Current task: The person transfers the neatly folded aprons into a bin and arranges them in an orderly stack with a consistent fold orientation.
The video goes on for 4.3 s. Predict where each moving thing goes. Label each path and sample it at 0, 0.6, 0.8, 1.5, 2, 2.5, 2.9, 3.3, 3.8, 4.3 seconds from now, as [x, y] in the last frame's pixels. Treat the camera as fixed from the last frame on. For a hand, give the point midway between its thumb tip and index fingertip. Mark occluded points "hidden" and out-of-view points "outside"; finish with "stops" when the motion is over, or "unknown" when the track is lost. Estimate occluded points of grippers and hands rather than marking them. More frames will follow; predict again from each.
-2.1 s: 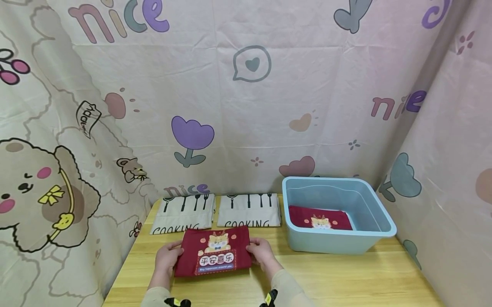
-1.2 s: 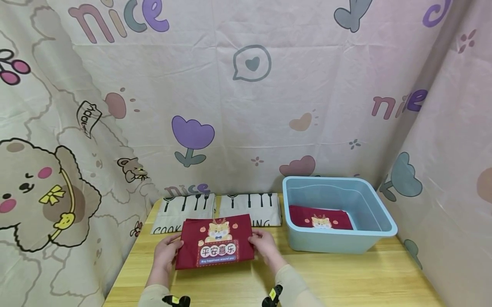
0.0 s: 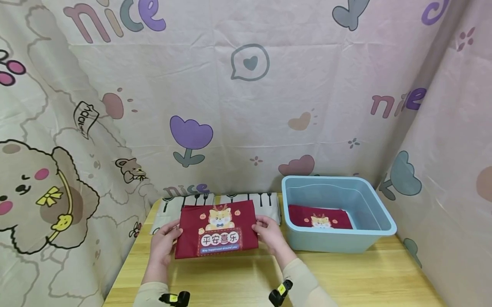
red apron with cartoon dog print: [218, 229] [219, 223] [221, 220] [230, 212] [243, 209] [258, 207] [271, 206] [281, 205] [294, 203] [305, 203]
left hand: [173, 226] [173, 219] [174, 216] [183, 209] [197, 204] [211, 202] [226, 201] [236, 199] [249, 197] [260, 197]
right hand: [248, 224] [252, 216] [253, 214] [264, 208] [277, 205] [291, 203] [305, 202] [316, 202] [328, 200] [339, 198]

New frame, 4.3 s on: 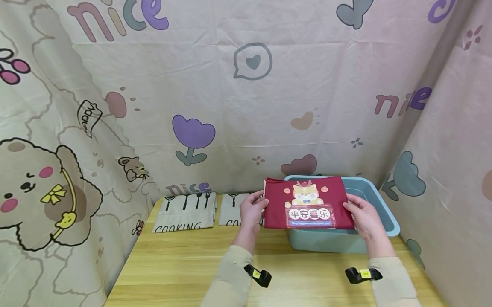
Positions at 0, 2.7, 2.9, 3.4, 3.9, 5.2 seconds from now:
red apron with cartoon dog print: [307, 203] [334, 200] [320, 217] stops
left hand: [262, 196] [291, 190] [289, 189] [286, 188] [280, 190] [258, 206]

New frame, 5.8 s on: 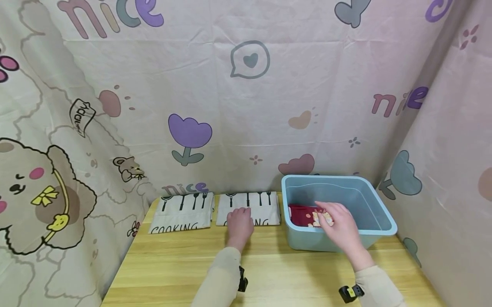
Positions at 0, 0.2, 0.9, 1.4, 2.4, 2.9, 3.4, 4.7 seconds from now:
white COOKING apron with utensil print: [248, 208] [248, 208] [248, 208] [248, 209] [246, 216] [246, 221] [245, 225] [241, 237]
left hand: [245, 216] [242, 219] [236, 226] [237, 228] [232, 237] [231, 240] [230, 246] [224, 258]
right hand: [314, 212] [311, 213] [303, 216] [301, 219] [286, 211] [273, 211] [264, 215] [258, 231]

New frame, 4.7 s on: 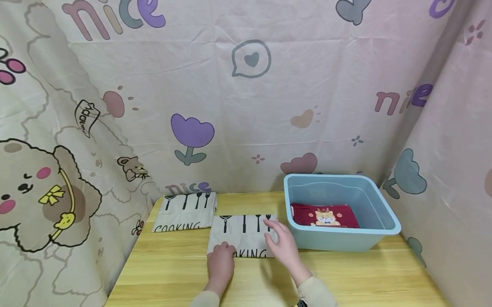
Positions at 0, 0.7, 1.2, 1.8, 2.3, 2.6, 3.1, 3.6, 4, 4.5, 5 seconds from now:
left hand: [227, 257] [227, 254] [220, 239] [209, 233] [206, 234] stops
right hand: [261, 230] [266, 233] [270, 232] [271, 230] [270, 233] [270, 235] [271, 235] [273, 236] stops

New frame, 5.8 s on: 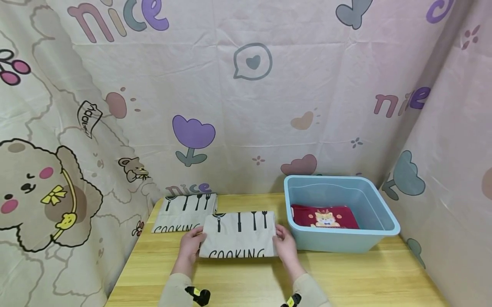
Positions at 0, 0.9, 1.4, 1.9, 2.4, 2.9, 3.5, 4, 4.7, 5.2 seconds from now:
white COOKING apron with utensil print: [239, 235] [233, 229] [229, 222] [228, 215] [231, 210] [235, 206] [241, 202] [246, 202] [258, 200] [268, 201]
left hand: [199, 233] [190, 228] [185, 222] [181, 215] [182, 209] [186, 204] [193, 200] [199, 199] [210, 198] [221, 198]
right hand: [271, 233] [266, 227] [263, 220] [265, 212] [268, 207] [272, 202] [279, 199] [285, 199] [297, 197] [308, 198]

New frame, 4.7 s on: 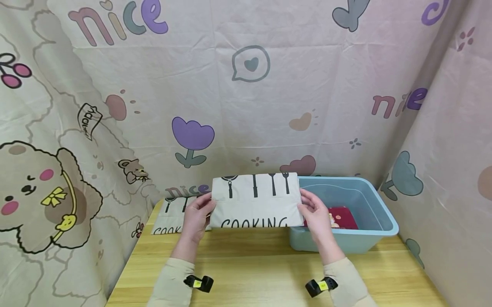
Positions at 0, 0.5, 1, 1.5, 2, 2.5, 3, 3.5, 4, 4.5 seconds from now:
white COOKING apron with utensil print: [257, 200] [267, 202] [277, 201] [288, 201] [301, 200] [314, 201] [326, 203] [330, 202] stops
left hand: [209, 199] [220, 199] [230, 198] [241, 197] [254, 196] [268, 197] [280, 198] [285, 196] [286, 194] [289, 194]
right hand: [296, 198] [307, 199] [318, 199] [330, 199] [344, 198] [358, 199] [368, 202] [373, 201] stops

